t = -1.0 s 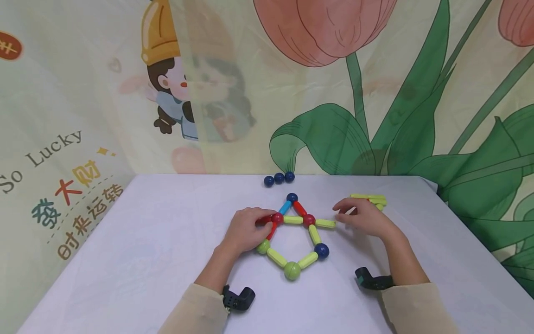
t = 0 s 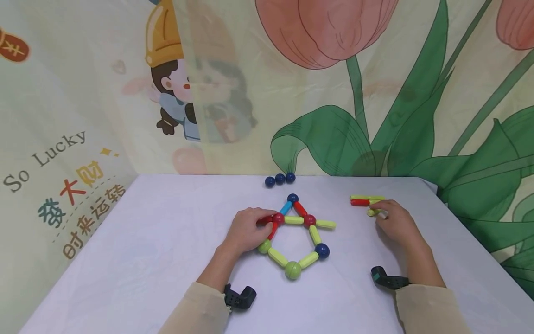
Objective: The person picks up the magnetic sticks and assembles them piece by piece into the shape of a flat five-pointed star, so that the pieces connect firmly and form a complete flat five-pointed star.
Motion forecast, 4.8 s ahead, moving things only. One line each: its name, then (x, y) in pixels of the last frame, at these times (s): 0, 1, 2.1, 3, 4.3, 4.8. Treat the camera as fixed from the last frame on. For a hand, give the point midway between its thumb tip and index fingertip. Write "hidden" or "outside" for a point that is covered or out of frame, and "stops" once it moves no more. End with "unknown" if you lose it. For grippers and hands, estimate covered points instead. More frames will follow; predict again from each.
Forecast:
lime green magnetic stick: (376, 212) (373, 218) (346, 230) (333, 239) stops
right hand: (374, 215) (369, 219) (342, 232) (336, 233) (331, 214) (312, 184)

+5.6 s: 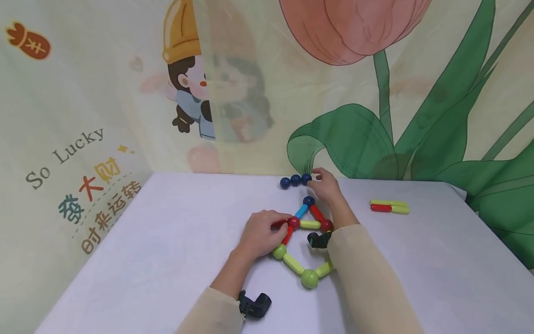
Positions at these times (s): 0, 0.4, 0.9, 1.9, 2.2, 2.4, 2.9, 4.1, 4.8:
dark blue magnetic ball: (306, 179) (307, 180) (311, 182) (318, 177) (321, 179) (325, 184) (336, 199) (364, 229) (364, 233)
right hand: (310, 175) (309, 177) (312, 181) (319, 176) (322, 178) (326, 182) (336, 198) (363, 228) (362, 233)

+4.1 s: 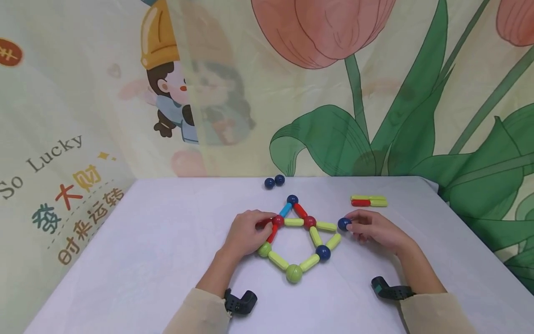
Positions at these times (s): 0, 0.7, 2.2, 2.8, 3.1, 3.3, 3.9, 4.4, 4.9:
lime green magnetic stick: (326, 226) (326, 226) (326, 226) (321, 222) (313, 209) (313, 210) (300, 205) (292, 203) (285, 202)
lime green magnetic stick: (334, 242) (334, 242) (334, 242) (330, 235) (325, 219) (325, 218) (314, 207) (306, 204) (298, 202)
dark blue magnetic ball: (344, 224) (344, 227) (343, 230) (337, 223) (327, 207) (326, 207) (309, 196) (299, 195) (291, 193)
right hand: (343, 223) (342, 228) (342, 230) (339, 220) (334, 227) (328, 227) (326, 223) (321, 227) (316, 226)

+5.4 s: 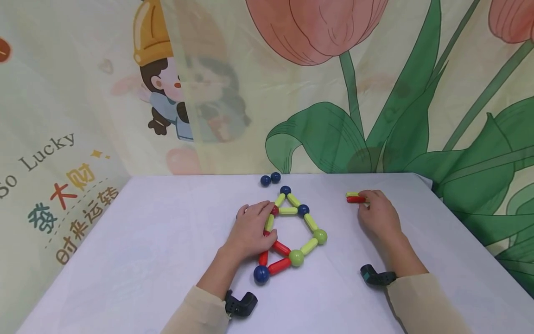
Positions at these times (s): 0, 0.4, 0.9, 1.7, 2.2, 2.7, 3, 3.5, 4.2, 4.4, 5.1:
red magnetic stick: (356, 199) (354, 202) (351, 201) (327, 209) (320, 211) stops
right hand: (359, 201) (356, 205) (352, 203) (325, 212) (319, 214) (327, 210) (340, 202) (364, 199) (368, 207) stops

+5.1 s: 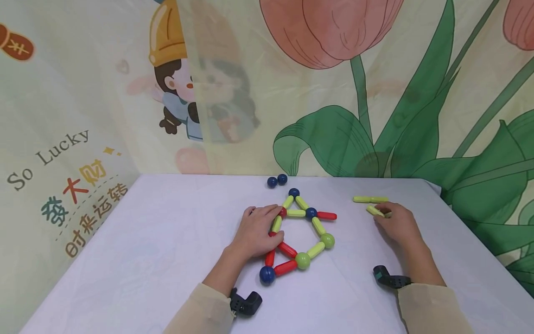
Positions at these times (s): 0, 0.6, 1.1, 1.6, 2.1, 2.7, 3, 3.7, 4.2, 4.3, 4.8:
lime green magnetic stick: (375, 212) (366, 205) (352, 222) (344, 230) (340, 233) (336, 229) stops
right hand: (376, 214) (366, 207) (352, 222) (344, 231) (340, 229) (338, 218) (336, 203) (301, 175) (288, 179) (288, 178) (285, 176)

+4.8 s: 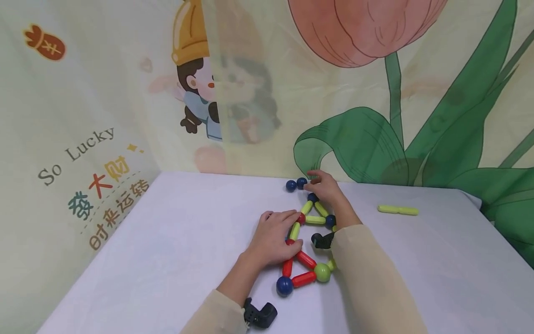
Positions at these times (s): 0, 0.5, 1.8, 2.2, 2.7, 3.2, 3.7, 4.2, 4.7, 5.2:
dark blue magnetic ball: (302, 183) (307, 186) (328, 182) (338, 193) (364, 208) (376, 227) (372, 230) (367, 229) stops
right hand: (305, 179) (306, 182) (326, 178) (336, 190) (361, 204) (373, 224) (370, 226) stops

